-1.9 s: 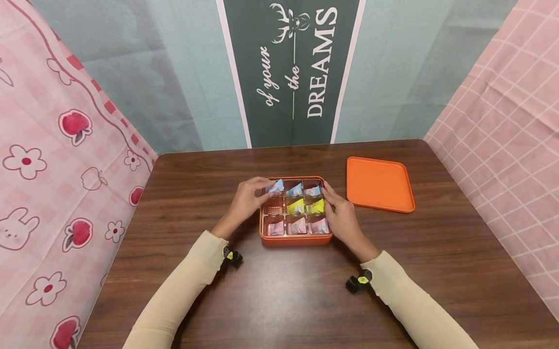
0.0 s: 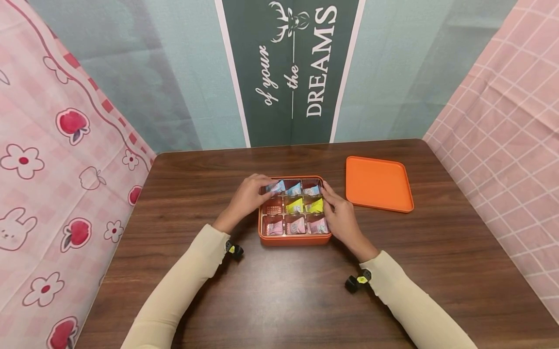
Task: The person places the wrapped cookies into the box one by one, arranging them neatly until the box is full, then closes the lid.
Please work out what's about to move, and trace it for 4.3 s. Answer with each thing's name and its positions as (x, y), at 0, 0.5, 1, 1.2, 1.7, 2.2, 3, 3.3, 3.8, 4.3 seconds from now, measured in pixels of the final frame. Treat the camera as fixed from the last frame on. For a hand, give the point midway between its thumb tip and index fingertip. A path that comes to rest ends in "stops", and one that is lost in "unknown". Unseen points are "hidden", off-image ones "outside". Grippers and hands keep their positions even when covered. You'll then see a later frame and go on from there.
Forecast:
left hand: (281, 187) (282, 187) (282, 187) (282, 187) (282, 188) (281, 189) (266, 184) (260, 192) (260, 201) (258, 199)

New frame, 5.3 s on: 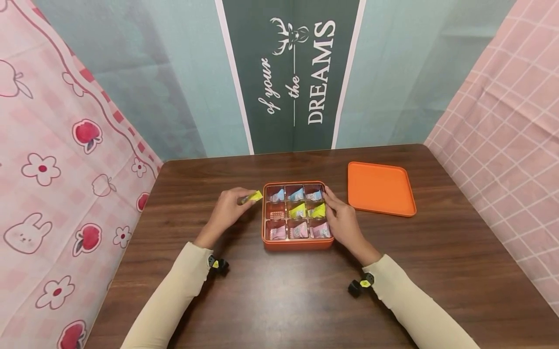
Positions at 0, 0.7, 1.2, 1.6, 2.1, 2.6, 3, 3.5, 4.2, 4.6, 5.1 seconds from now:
yellow wrapped cookie: (254, 197) (260, 196) (265, 196) (270, 198) (273, 200) (277, 203) (280, 205) (281, 208) stops
left hand: (260, 197) (266, 197) (270, 197) (274, 200) (277, 202) (282, 205) (286, 206) (287, 209) stops

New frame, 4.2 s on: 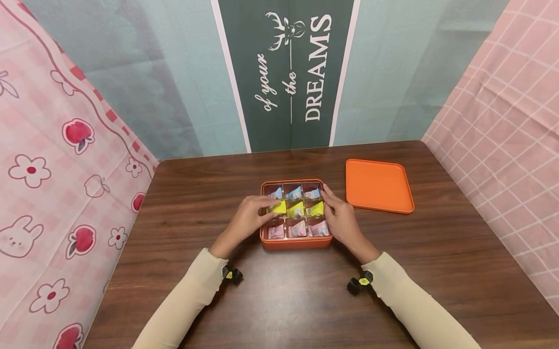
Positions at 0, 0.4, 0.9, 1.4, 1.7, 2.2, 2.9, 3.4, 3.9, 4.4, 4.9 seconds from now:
left hand: (285, 209) (285, 210) (286, 210) (285, 210) (285, 211) (285, 210) (304, 189) (338, 173) (359, 168) (365, 173) (365, 178)
right hand: (329, 197) (330, 197) (330, 197) (329, 197) (330, 197) (329, 196) (338, 191) (382, 173) (412, 173) (431, 183) (425, 187)

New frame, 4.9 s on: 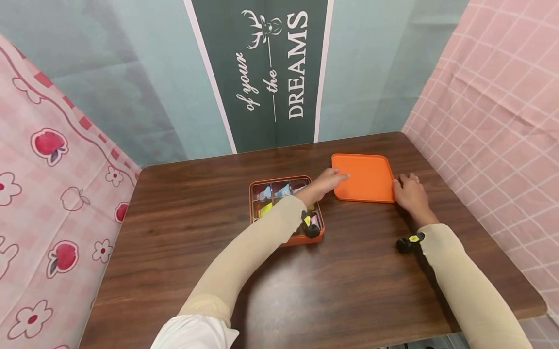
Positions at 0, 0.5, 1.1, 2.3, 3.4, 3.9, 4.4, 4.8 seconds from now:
orange square box lid: (362, 177) (363, 178) (370, 174) (376, 173) (359, 176) (350, 184) (337, 190) (325, 195)
left hand: (350, 172) (349, 172) (351, 168) (351, 174) (331, 177) (319, 185) (304, 192) (293, 196)
right hand: (407, 177) (401, 182) (410, 175) (420, 174) (405, 176) (395, 183) (382, 191) (369, 199)

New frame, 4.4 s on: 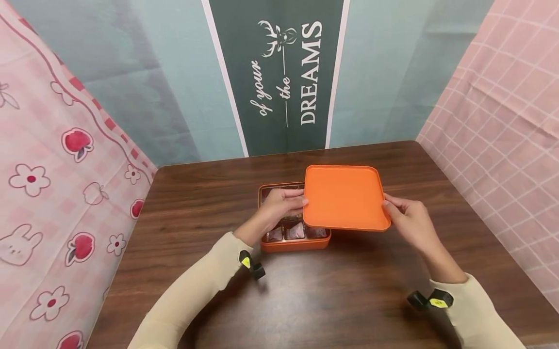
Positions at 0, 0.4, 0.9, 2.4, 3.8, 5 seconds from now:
orange square box lid: (345, 197) (333, 201) (317, 203) (298, 197) (292, 210) (291, 212)
left hand: (312, 197) (301, 201) (284, 205) (261, 204) (257, 211) (261, 217)
right hand: (392, 199) (378, 207) (362, 208) (347, 212) (335, 211) (328, 213)

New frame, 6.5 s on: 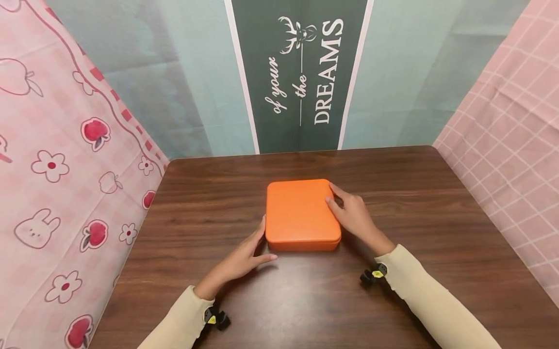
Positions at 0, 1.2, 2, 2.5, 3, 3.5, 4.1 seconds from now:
left hand: (275, 238) (276, 228) (274, 227) (265, 214) (278, 185) (281, 182) (275, 183)
right hand: (334, 191) (334, 183) (334, 182) (343, 188) (342, 215) (341, 217) (339, 212)

